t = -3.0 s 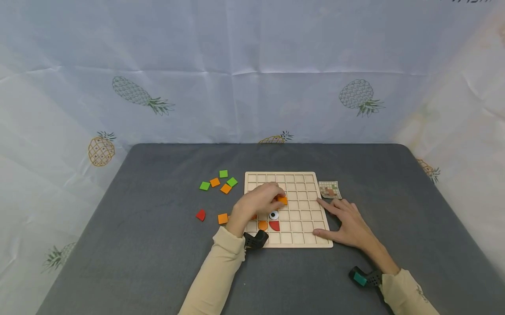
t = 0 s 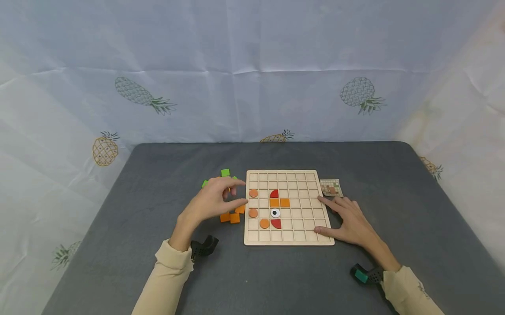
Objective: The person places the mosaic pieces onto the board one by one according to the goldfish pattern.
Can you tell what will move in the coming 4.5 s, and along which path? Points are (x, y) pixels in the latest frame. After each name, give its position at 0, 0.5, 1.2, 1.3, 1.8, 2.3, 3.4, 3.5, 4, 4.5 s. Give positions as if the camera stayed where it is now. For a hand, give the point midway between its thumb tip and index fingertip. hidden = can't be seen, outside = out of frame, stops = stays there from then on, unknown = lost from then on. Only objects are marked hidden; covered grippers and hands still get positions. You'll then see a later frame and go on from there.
orange square tile: (225, 218) (225, 218) (225, 215) (225, 215) (224, 215) (228, 205) (284, 200) (286, 202) (284, 209) (286, 212)
left hand: (246, 197) (224, 215) (225, 222) (225, 222) (223, 221) (228, 211) (286, 206) (288, 208) (287, 215) (288, 216)

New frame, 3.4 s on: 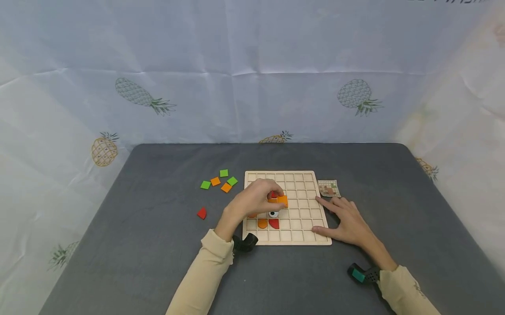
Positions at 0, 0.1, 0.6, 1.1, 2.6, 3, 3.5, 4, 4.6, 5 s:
orange square tile: (282, 200) (284, 202) (282, 209) stops
left hand: (284, 206) (286, 208) (285, 215) (286, 216) (287, 217) (286, 217) (287, 215) (269, 200) (243, 206) (233, 216)

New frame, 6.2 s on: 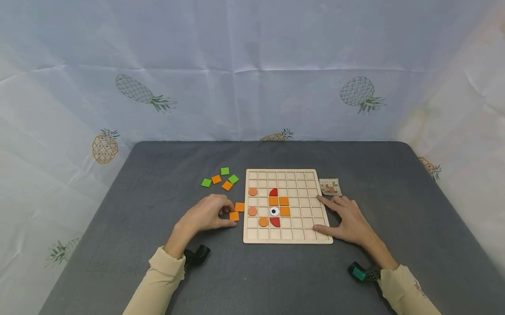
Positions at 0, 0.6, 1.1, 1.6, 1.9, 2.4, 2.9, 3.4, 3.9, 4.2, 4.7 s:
orange square tile: (234, 216) (234, 215) (234, 216) (230, 212) (230, 208) (245, 201) (274, 199) (281, 207) (282, 213) (282, 215) (286, 220)
left hand: (233, 223) (233, 223) (234, 222) (230, 219) (229, 214) (246, 207) (274, 206) (283, 214) (285, 218) (284, 220) (285, 227)

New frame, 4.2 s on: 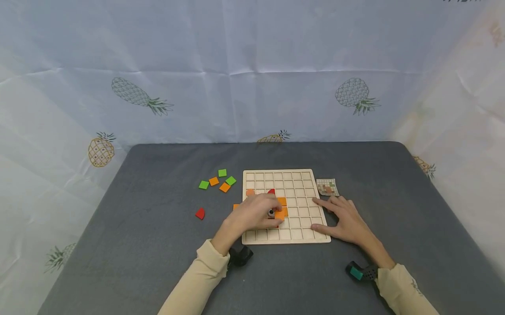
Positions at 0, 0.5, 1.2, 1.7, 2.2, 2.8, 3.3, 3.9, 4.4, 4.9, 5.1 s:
left hand: (282, 221) (283, 228) (285, 229) (285, 230) (286, 229) (288, 226) (280, 216) (249, 211) (237, 213) stops

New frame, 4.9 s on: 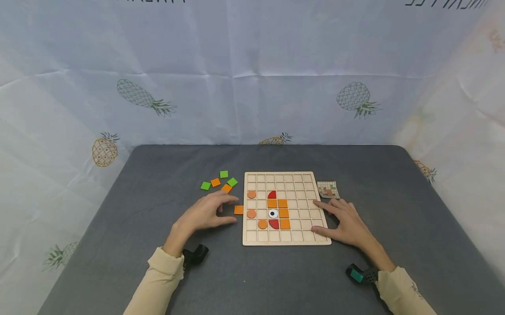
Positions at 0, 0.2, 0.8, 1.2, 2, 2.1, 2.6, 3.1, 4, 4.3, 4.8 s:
orange square tile: (238, 210) (238, 210) (238, 210) (238, 210) (238, 209) (238, 209) (238, 209) (236, 206) (251, 195) (268, 192) (290, 190)
left hand: (236, 214) (237, 214) (238, 215) (240, 214) (241, 213) (241, 213) (241, 214) (239, 211) (254, 201) (271, 196) (294, 195)

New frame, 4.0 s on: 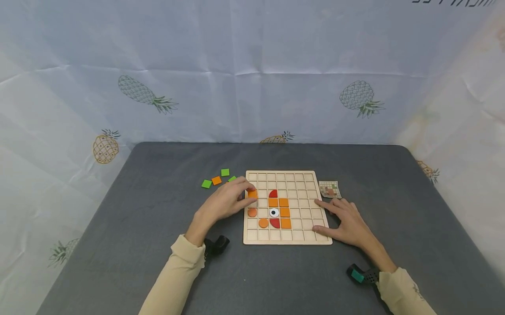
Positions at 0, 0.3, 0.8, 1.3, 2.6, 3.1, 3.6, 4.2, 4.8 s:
orange square tile: (252, 194) (270, 191) (292, 189) (292, 197) (294, 201) stops
left hand: (255, 200) (273, 195) (295, 194) (297, 200) (298, 205) (298, 207) (298, 206) (297, 196) (264, 181)

